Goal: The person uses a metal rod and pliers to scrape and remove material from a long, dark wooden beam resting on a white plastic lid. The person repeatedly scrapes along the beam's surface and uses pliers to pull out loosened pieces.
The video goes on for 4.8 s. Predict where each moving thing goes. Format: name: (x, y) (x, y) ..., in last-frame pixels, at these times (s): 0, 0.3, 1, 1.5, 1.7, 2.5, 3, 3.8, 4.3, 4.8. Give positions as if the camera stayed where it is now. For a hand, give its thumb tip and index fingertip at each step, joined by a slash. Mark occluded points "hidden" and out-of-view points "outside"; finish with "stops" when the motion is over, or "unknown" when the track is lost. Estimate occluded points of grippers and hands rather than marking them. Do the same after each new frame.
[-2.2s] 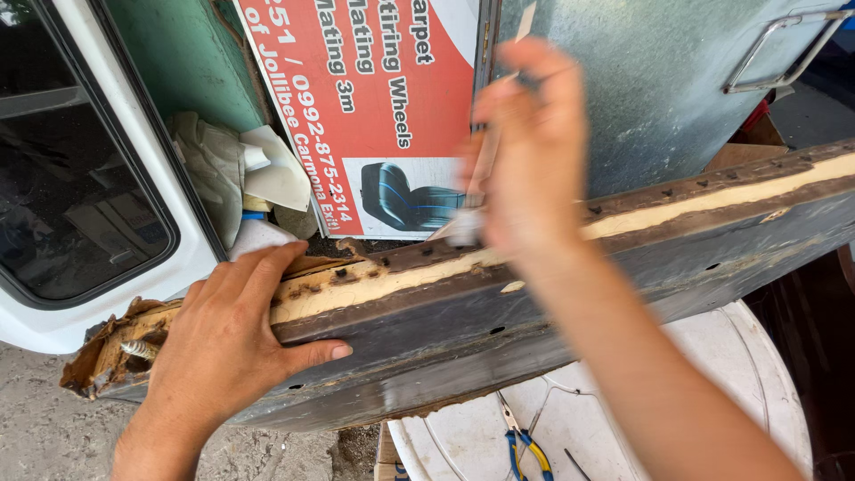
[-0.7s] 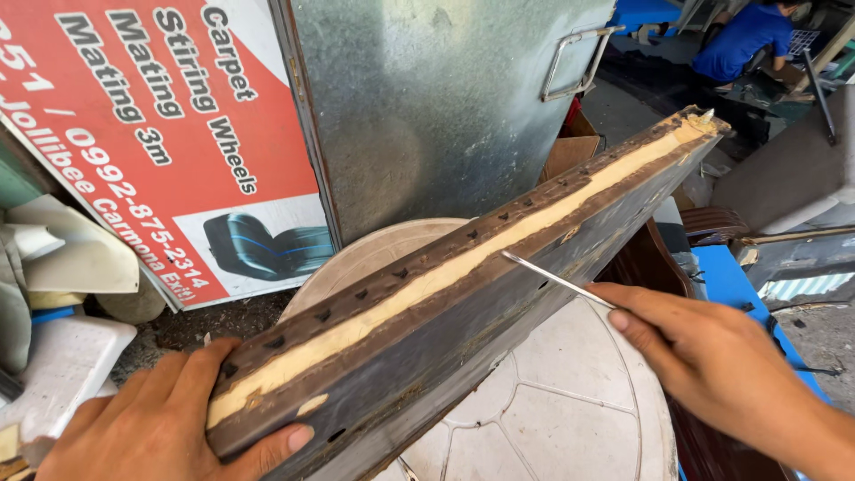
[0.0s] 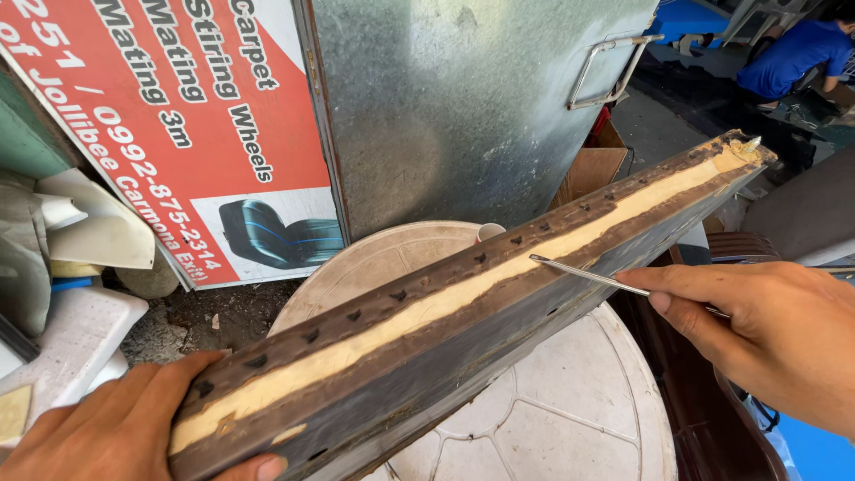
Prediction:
thin metal rod (screwdriver): (608, 281) (597, 286) (584, 291) (543, 290) (571, 303) (550, 271) (561, 231) (578, 277) (571, 282) (567, 296)
left hand: (257, 465)/(199, 355) (207, 430)/(196, 361) (193, 431)/(195, 376) (192, 437)/(194, 386) (197, 439)/(193, 371) (513, 339)/(435, 271) (504, 349)/(421, 291) (508, 352)/(419, 289) (502, 350)/(420, 293) (499, 356)/(416, 285)
right hand: (666, 311)/(631, 289) (642, 323)/(606, 282) (631, 315)/(585, 281) (618, 357)/(575, 296) (649, 360)/(607, 312) (597, 318)/(561, 269) (588, 250)/(554, 239) (642, 337)/(608, 290) (616, 344)/(592, 291) (602, 344)/(583, 292)

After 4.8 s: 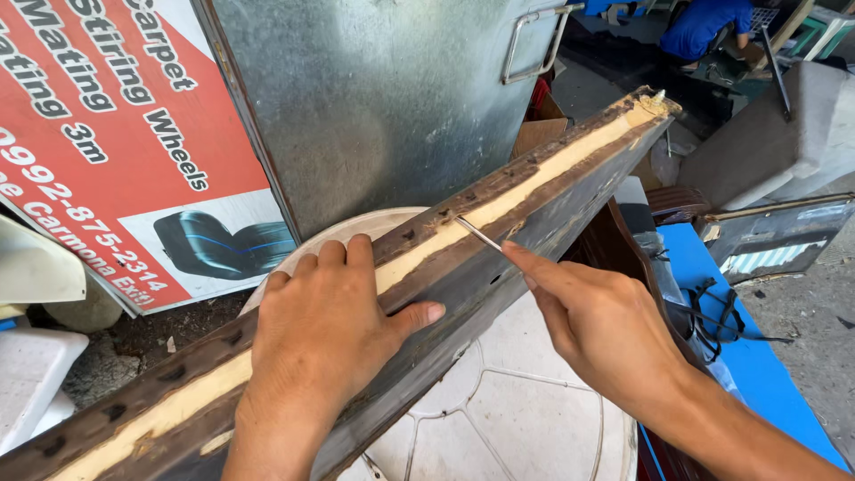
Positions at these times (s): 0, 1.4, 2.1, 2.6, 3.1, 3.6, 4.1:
thin metal rod (screwdriver): (497, 247) (479, 229) (498, 215) (513, 209) (485, 212) (497, 217) (491, 221)
right hand: (535, 287)/(510, 241) (520, 279)/(496, 226) (562, 230)/(511, 207) (578, 224)/(527, 201) (537, 238)/(499, 205) (558, 234)/(507, 211) (545, 240)/(509, 213)

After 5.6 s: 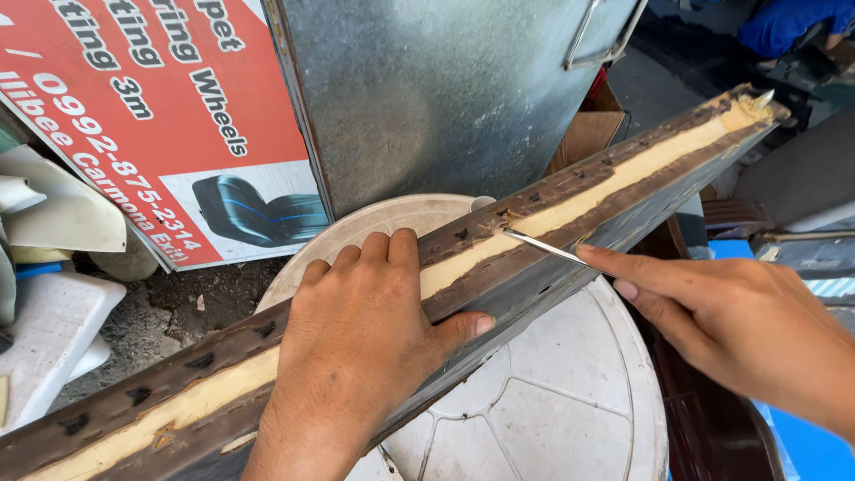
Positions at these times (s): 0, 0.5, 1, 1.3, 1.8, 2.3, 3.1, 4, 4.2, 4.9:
long dark upholstered wooden beam: (427, 314) (425, 295) (425, 311) (425, 304) (425, 304) (427, 308) (427, 310) (417, 318) (421, 319) (424, 330)
thin metal rod (screwdriver): (564, 254) (568, 209) (474, 263) (542, 223) (562, 213) (552, 222) (538, 209) (526, 246) (536, 250) (540, 250)
left hand: (486, 334)/(399, 271) (490, 340)/(401, 275) (489, 347)/(403, 277) (489, 339)/(396, 276) (494, 339)/(395, 283) (486, 341)/(400, 282) (488, 333)/(393, 277) (466, 336)/(376, 258) (413, 365)/(311, 263) (395, 392)/(289, 301)
right hand: (634, 310)/(607, 272) (586, 192)/(619, 212) (489, 242)/(538, 226) (571, 201)/(609, 190) (582, 200)/(618, 199) (561, 221)/(603, 210) (565, 204)/(594, 190) (560, 267)/(588, 265) (575, 263)/(593, 262) (580, 250)/(591, 254)

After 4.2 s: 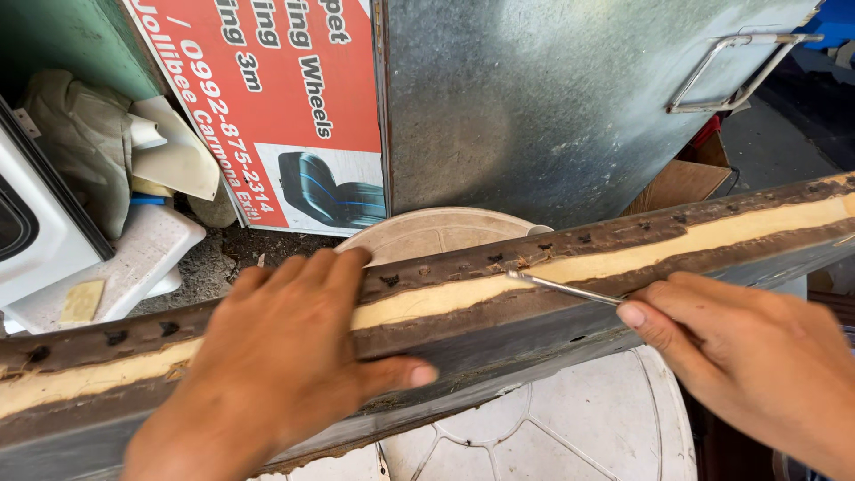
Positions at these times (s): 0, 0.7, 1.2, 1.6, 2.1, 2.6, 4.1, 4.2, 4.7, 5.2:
long dark upholstered wooden beam: (448, 334) (449, 346) (454, 346) (456, 344) (452, 343) (447, 357) (398, 354) (396, 354) (388, 355) (396, 352)
thin metal rod (screwdriver): (585, 294) (591, 295) (578, 296) (568, 291) (560, 271) (554, 302) (524, 276) (531, 273) (514, 282) (518, 277)
left hand: (428, 377)/(358, 256) (406, 399)/(332, 287) (410, 401)/(333, 293) (409, 409)/(334, 298) (406, 407)/(328, 291) (408, 419)/(332, 314) (341, 426)/(258, 323) (344, 429)/(254, 325) (357, 413)/(259, 334) (353, 426)/(262, 344)
right hand: (625, 317)/(647, 322) (635, 306)/(648, 313) (612, 310)/(648, 309) (599, 298)/(635, 295) (602, 285)/(640, 266) (573, 309)/(604, 298) (542, 279)/(578, 267) (557, 283)/(583, 268) (536, 298)/(575, 290) (535, 285)/(568, 279)

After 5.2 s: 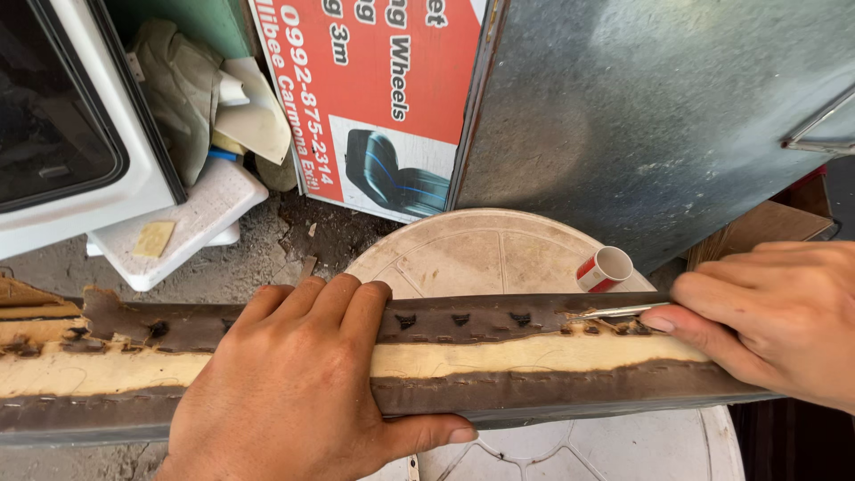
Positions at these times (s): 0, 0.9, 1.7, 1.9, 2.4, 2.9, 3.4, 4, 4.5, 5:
long dark upholstered wooden beam: (501, 369) (465, 384) (462, 382) (457, 370) (467, 371) (466, 386) (473, 396) (465, 409) (468, 403) (476, 401)
thin metal rod (screwdriver): (635, 310) (647, 332) (625, 311) (622, 289) (624, 353) (591, 359) (633, 388) (607, 391) (606, 397) (604, 432)
left hand: (451, 441)/(357, 329) (412, 444)/(326, 300) (401, 436)/(315, 303) (394, 418)/(311, 303) (410, 426)/(323, 310) (415, 426)/(316, 321) (438, 450)/(332, 335) (431, 455)/(329, 338) (436, 462)/(331, 339) (429, 467)/(335, 344)
right hand: (657, 323)/(697, 324) (671, 350)/(714, 365) (667, 334)/(716, 315) (692, 319)/(742, 312) (690, 389)/(718, 406) (637, 419)/(685, 453) (702, 471)/(667, 398) (659, 473)/(638, 410) (668, 476)/(645, 418) outside/(641, 455)

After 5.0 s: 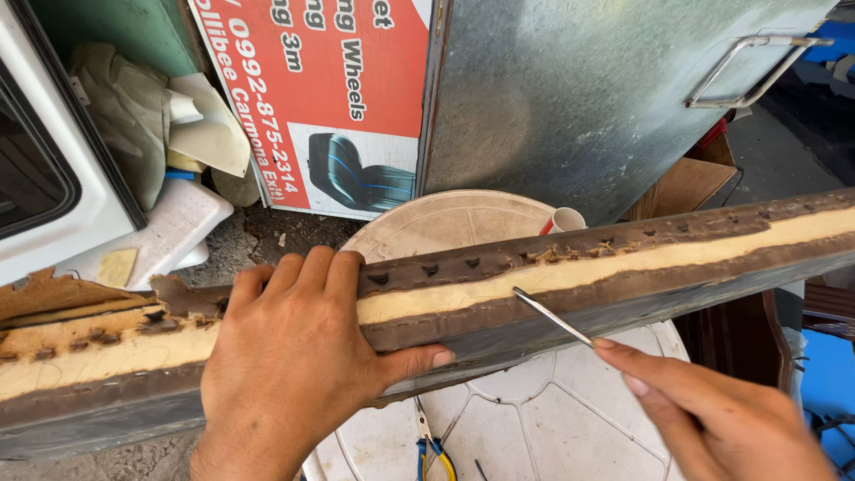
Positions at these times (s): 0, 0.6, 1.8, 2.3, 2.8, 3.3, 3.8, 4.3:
long dark upholstered wooden beam: (468, 314) (460, 311) (426, 306) (385, 323) stops
thin metal rod (screwdriver): (570, 330) (549, 304) (578, 258) (575, 261) (571, 252) (571, 266) (583, 247) (581, 260)
left hand: (439, 369)/(344, 293) (445, 357)/(344, 290) (437, 350)/(340, 276) (446, 355)/(344, 290) (442, 353)/(340, 287) (445, 349)/(340, 278) (441, 351)/(341, 276) (453, 349)/(344, 281)
right hand: (619, 378)/(600, 339) (609, 356)/(586, 310) (679, 281)/(611, 251) (646, 276)/(588, 250) (670, 273)/(596, 246) (657, 311)/(598, 262) (618, 240)/(616, 234) (605, 275)/(624, 261)

